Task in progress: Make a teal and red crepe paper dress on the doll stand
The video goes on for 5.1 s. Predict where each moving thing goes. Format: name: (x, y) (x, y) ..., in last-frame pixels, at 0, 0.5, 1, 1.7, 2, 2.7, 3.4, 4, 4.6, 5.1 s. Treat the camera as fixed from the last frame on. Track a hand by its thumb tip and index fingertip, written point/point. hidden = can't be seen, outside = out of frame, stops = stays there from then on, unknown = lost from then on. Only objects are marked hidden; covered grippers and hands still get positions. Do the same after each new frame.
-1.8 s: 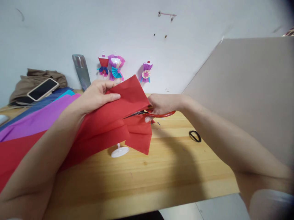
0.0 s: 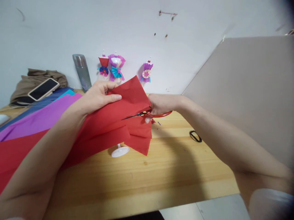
scissors with red and yellow handles: (147, 114) (150, 117) (148, 121) (149, 122) (149, 122) (150, 120) (151, 117) (149, 118) (148, 119) (150, 121)
right hand: (142, 114)/(144, 115) (145, 130)/(143, 123) (140, 127)/(143, 125) (142, 128)/(144, 126) (141, 128)/(139, 126) (144, 129)/(137, 122) (147, 129)/(139, 122) (146, 130)/(137, 122) (145, 132)/(139, 126) (147, 132)/(138, 126)

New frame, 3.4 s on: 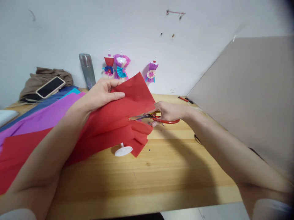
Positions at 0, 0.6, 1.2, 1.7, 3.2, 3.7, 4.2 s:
scissors with red and yellow handles: (155, 117) (153, 118) (153, 119) (154, 121) hidden (150, 124) (148, 124)

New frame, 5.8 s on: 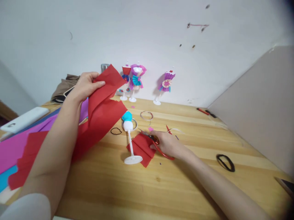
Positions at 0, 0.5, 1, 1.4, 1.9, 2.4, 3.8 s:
large red crepe paper sheet: (91, 127) (78, 126) (69, 132) (61, 137) (57, 141) (54, 145) (57, 131)
scissors with red and yellow handles: (155, 142) (154, 143) (155, 143) (155, 143) (159, 141) (161, 140) (162, 138)
left hand: (106, 83)/(105, 83) (96, 83)/(95, 83) unknown
right hand: (153, 145)/(146, 136) (155, 144)/(147, 143) (154, 145)/(149, 145) (156, 145)/(150, 146) (158, 145)/(148, 142) (158, 145)/(147, 141) (157, 144)/(152, 142)

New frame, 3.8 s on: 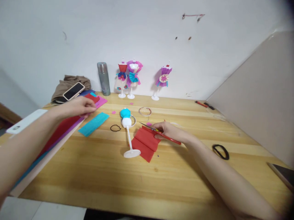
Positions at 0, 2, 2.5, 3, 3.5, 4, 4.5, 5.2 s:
large red crepe paper sheet: (60, 131) (71, 115) stops
small red crepe paper piece: (146, 144) (81, 110) (83, 113) (86, 115) (90, 116) (102, 126) (125, 132) (142, 142)
scissors with red and yellow handles: (158, 133) (155, 149) stops
white doll stand with teal bodice: (127, 126) (130, 117) (139, 87) (129, 88) (132, 90) (131, 89) (132, 87) (132, 87)
left hand: (104, 110)/(102, 113) (78, 96)/(83, 98) (77, 99)/(83, 101) (80, 102)/(89, 102) (83, 103)/(90, 106) (103, 109)/(109, 115) unknown
right hand: (155, 138)/(150, 137) (126, 131)/(131, 133) (129, 103)/(130, 106) (124, 102)/(125, 104) (128, 103)/(128, 105) (130, 102)/(131, 107) (139, 119)/(132, 106) (147, 138)/(140, 130)

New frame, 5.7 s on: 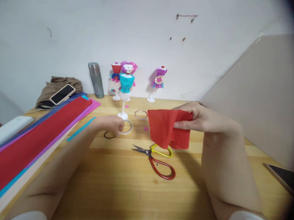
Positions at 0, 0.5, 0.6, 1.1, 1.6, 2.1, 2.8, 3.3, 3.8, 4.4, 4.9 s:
small red crepe paper piece: (169, 128) (171, 137) (175, 142) (163, 182) (148, 205) stops
thin white tape roll: (125, 126) (125, 127) (123, 129) (133, 124) (137, 120) (147, 105) (137, 107) (136, 112) (137, 111) (130, 120) (125, 127)
left hand: (116, 133)/(118, 131) (115, 131)/(117, 132) (111, 131)/(113, 134) (122, 128)/(124, 129) (134, 121)/(134, 122) (135, 110)/(139, 109) (131, 117)/(131, 119) (129, 117)/(132, 116) (137, 117)/(131, 123) (127, 123)/(123, 126) (117, 128)/(118, 127)
right hand: (172, 128)/(170, 130) (173, 127)/(175, 130) (175, 133)/(179, 134) (157, 173)/(148, 168) (144, 113)/(145, 126) (161, 95)/(154, 114) (152, 104)/(145, 100) (144, 113)/(145, 114) (138, 115)/(141, 116) (142, 121)/(136, 119) (154, 131)/(153, 136)

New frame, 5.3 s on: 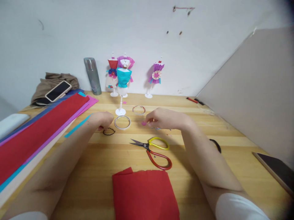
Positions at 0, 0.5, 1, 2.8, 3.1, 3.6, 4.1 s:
small red crepe paper piece: (145, 196) (145, 196) (145, 196) (147, 192) (146, 185) (147, 181) (149, 187)
left hand: (103, 132)/(103, 129) (102, 130)/(103, 126) (109, 127)/(110, 127) (126, 161)/(129, 160) (127, 151)/(126, 151) (127, 157)/(129, 157) (134, 164)/(133, 166)
right hand: (150, 124)/(147, 127) (149, 127)/(152, 132) (141, 129)/(144, 132) (148, 150)/(150, 152) (161, 110)/(157, 113) (151, 124)/(148, 126) (148, 123)/(151, 128)

